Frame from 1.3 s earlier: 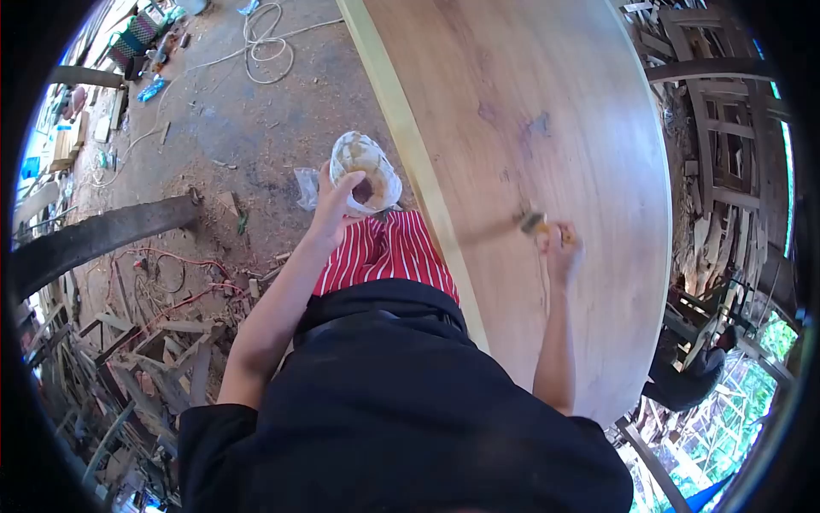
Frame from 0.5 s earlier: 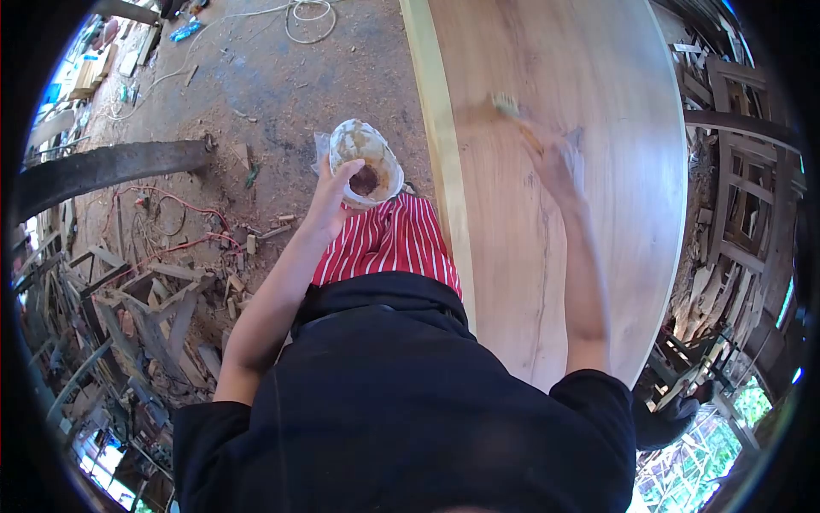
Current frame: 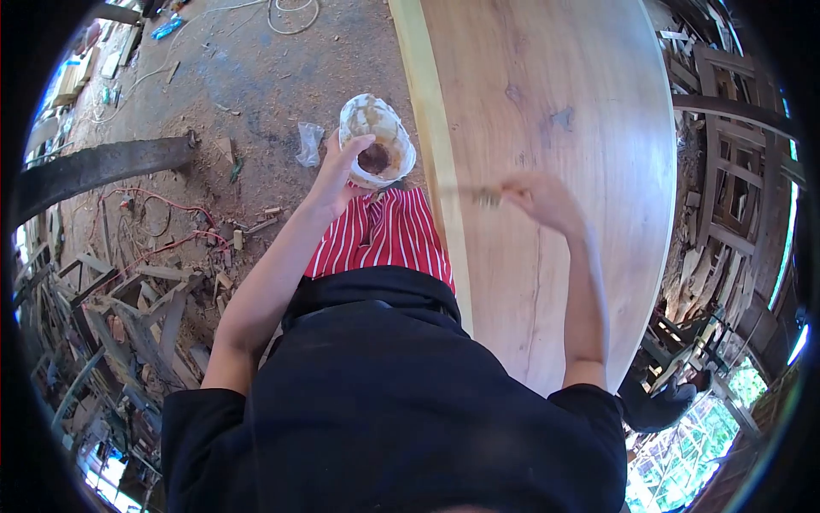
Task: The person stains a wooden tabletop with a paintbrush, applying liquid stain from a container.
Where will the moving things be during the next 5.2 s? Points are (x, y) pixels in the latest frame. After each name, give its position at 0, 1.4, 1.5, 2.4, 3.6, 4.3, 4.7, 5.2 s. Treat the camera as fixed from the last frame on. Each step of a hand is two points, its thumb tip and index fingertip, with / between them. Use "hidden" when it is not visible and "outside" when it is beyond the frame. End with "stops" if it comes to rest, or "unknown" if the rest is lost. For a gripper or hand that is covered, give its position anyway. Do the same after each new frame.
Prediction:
white plastic stain container: (377, 141) (313, 228) (314, 239) (307, 276) (317, 275) (349, 277) (363, 285) (380, 294)
wooden-handled paintbrush: (497, 195) (414, 134) (418, 208) (413, 278) (440, 239) (459, 170) (484, 322) (480, 220)
left hand: (367, 138)/(351, 129) (301, 234)/(301, 221) (299, 245)/(300, 230) (290, 283)/(297, 265) (300, 282)/(311, 260) (334, 285)/(339, 263) unknown
right hand: (504, 195)/(504, 185) (417, 160)/(421, 151) (419, 217)/(424, 207) (415, 284)/(419, 274) (444, 246)/(443, 234) (464, 172)/(460, 156) (496, 329)/(494, 321) (490, 235)/(490, 220)

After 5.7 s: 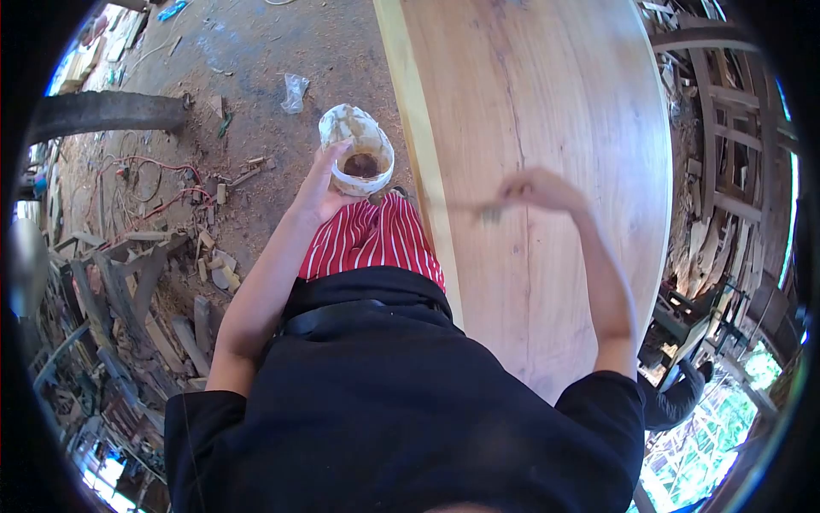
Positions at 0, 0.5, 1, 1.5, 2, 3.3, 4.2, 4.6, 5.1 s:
white plastic stain container: (357, 150) (372, 149) (416, 158) (370, 146) (354, 97) (343, 114) (336, 118) (318, 117) (336, 137)
wooden-handled paintbrush: (500, 204) (478, 130) (448, 163) (526, 114) outside outside (437, 28) outside (450, 144)
left hand: (343, 142)/(344, 140) (365, 144)/(352, 136) (411, 163)/(387, 120) (366, 148)/(345, 134) (350, 92)/(331, 92) (334, 108)/(322, 113) (326, 113)/(320, 117) (306, 111)/(304, 116) (327, 136)/(320, 132)
right hand: (509, 200)/(504, 197) (490, 149)/(488, 139) (461, 175)/(458, 161) (536, 114)/(532, 109) outside outside (445, 19)/(438, 17) outside (459, 139)/(447, 136)

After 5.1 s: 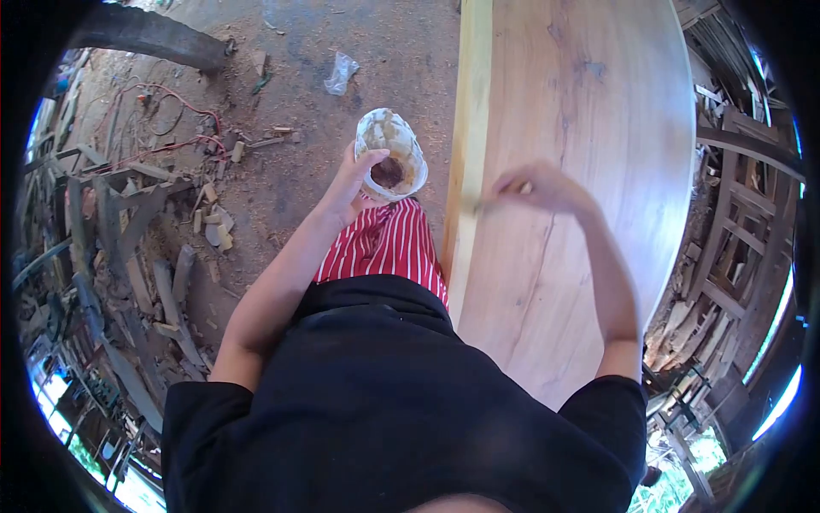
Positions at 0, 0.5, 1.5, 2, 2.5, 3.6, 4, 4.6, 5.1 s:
white plastic stain container: (391, 154) (367, 201) (290, 247) (295, 255) (294, 255) (318, 265) (354, 258) (416, 242) (409, 239)
wooden-handled paintbrush: (497, 198) (495, 124) (437, 134) (424, 287) hidden (451, 316) (478, 259) (449, 269) (514, 247)
left hand: (386, 153)/(373, 140) (360, 204)/(348, 186) (275, 252)/(281, 233) (280, 260)/(286, 241) (278, 259)/(285, 242) (306, 270)/(312, 245) (343, 263)/(339, 236) (414, 255)/(398, 213) (410, 244)/(387, 216)
right hand: (507, 195)/(497, 188) (505, 139)/(501, 128) (443, 142)/(447, 140) (407, 279)/(416, 270) (420, 193)/(427, 190) (453, 323)/(442, 314) (481, 261)/(480, 257) (459, 275)/(454, 263) (529, 252)/(523, 246)

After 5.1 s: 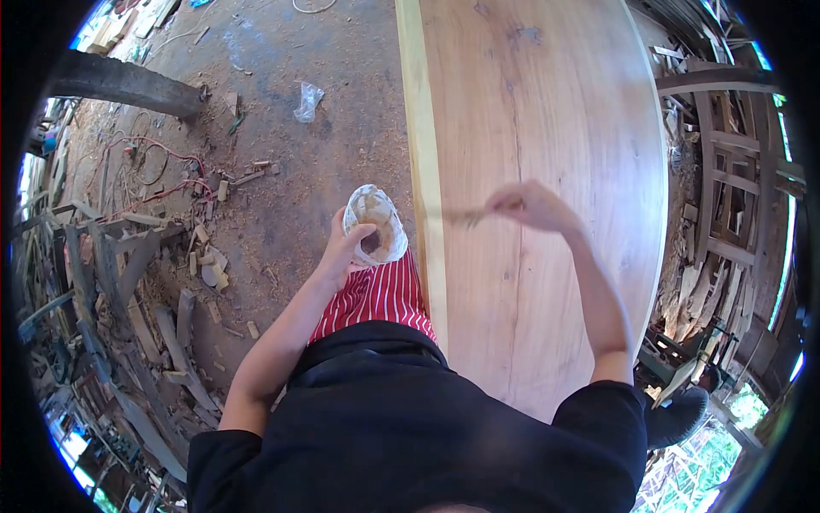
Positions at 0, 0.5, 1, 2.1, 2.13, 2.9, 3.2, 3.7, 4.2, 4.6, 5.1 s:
white plastic stain container: (375, 224) (373, 220) (379, 219) (384, 239) (381, 241) (325, 278) (312, 313) (335, 340) (363, 373) (397, 384) (389, 380)
wooden-handled paintbrush: (482, 212) (461, 93) (520, 225) (539, 316) (534, 310) (455, 332) (460, 252) (448, 370) (463, 324) (471, 311) (471, 389)
left hand: (374, 226)/(353, 209) (371, 222)/(351, 206) (377, 219)/(359, 203) (380, 241)/(366, 220) (377, 243)/(364, 221) (315, 286)/(313, 263) (303, 323)/(300, 298) (328, 351)/(324, 319) (363, 383)/(351, 351) (397, 396)/(384, 362) (387, 390)/(370, 360)
right hand: (498, 213)/(492, 209) (474, 105)/(464, 97) (536, 219)/(526, 219) (549, 316)/(540, 313) (546, 308)/(537, 306) (472, 342)/(464, 335) (482, 260)/(476, 250) (459, 375)/(451, 370) (473, 336)/(469, 329) (480, 317)/(475, 307) (478, 381)/(473, 378)

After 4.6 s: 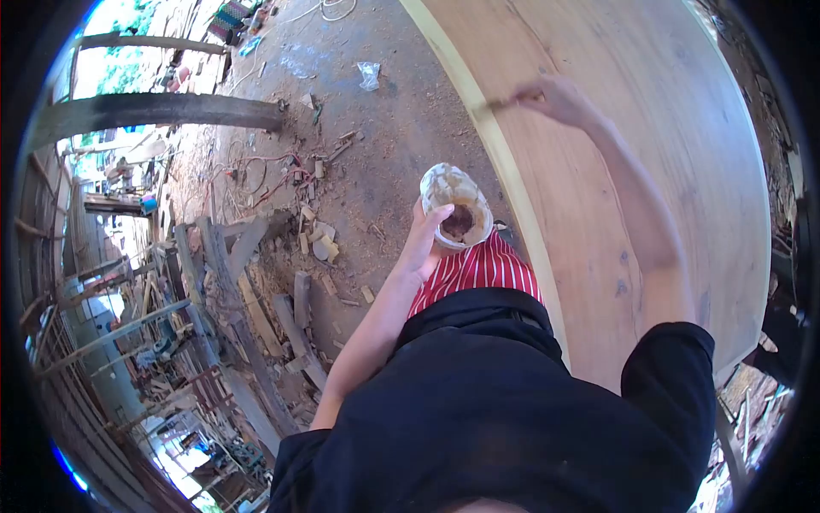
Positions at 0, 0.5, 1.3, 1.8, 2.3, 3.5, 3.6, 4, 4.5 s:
white plastic stain container: (456, 205) (453, 214) (455, 227) (442, 247) (422, 269) (482, 232) (488, 231) (491, 230) (488, 265)
wooden-handled paintbrush: (510, 100) (560, 212) (443, 212) (439, 103) (489, 221) (512, 116) (540, 179) (494, 69) (558, 252)
left hand: (451, 209)/(441, 189) (446, 215)/(434, 203) (451, 233)/(425, 225) (437, 251)/(419, 242) (416, 274)/(405, 270) (476, 232)/(462, 221) (484, 231)/(468, 223) (490, 229)/(473, 219) (481, 270)/(470, 250)
right hand: (521, 101)/(514, 97) (563, 195)/(557, 195) (462, 211)/(452, 203) (437, 101)/(439, 93) (477, 227)/(480, 218) (532, 115)/(523, 109) (558, 176)/(548, 172) (509, 67)/(502, 61) (575, 240)/(569, 238)

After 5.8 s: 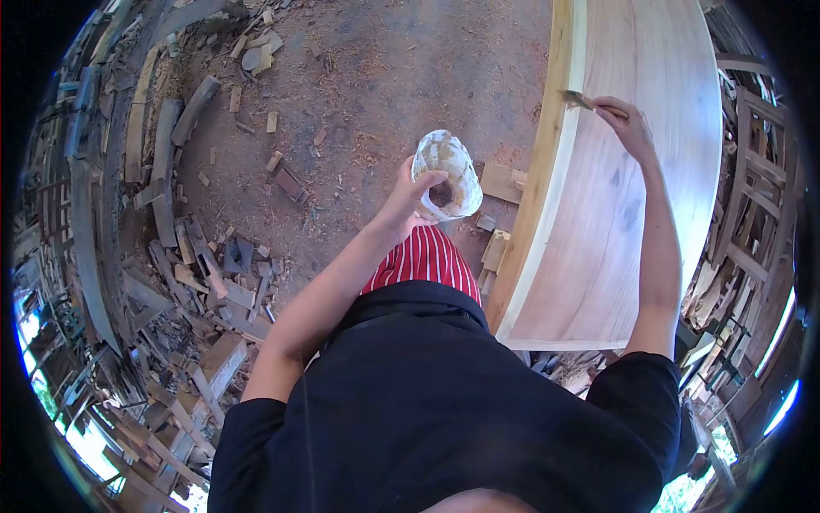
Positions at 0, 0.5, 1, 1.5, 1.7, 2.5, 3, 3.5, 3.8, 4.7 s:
white plastic stain container: (447, 174) (476, 196) (489, 193) (500, 210) (467, 239) (405, 345) (404, 346) (465, 356) (471, 373) (505, 392)
wooden-handled paintbrush: (591, 104) (585, 208) (605, 79) (594, 169) (597, 181) (522, 316) (531, 306) (552, 283) (522, 344) (604, 336)
left hand: (446, 176)/(427, 158) (477, 197)/(455, 176) (493, 197)/(465, 176) (505, 216)/(477, 189) (469, 246)/(446, 215) (399, 356)/(391, 324) (401, 358)/(387, 328) (464, 367)/(452, 345) (469, 383)/(460, 362) (502, 401)/(500, 381)
right hand: (597, 115)/(591, 110) (594, 207)/(590, 204) (615, 90)/(611, 85) (609, 178)/(605, 173) (601, 193)/(598, 185) (524, 329)/(522, 323) (535, 313)/(535, 299) (560, 288)/(558, 274) (531, 346)/(528, 336) (612, 336)/(612, 325)

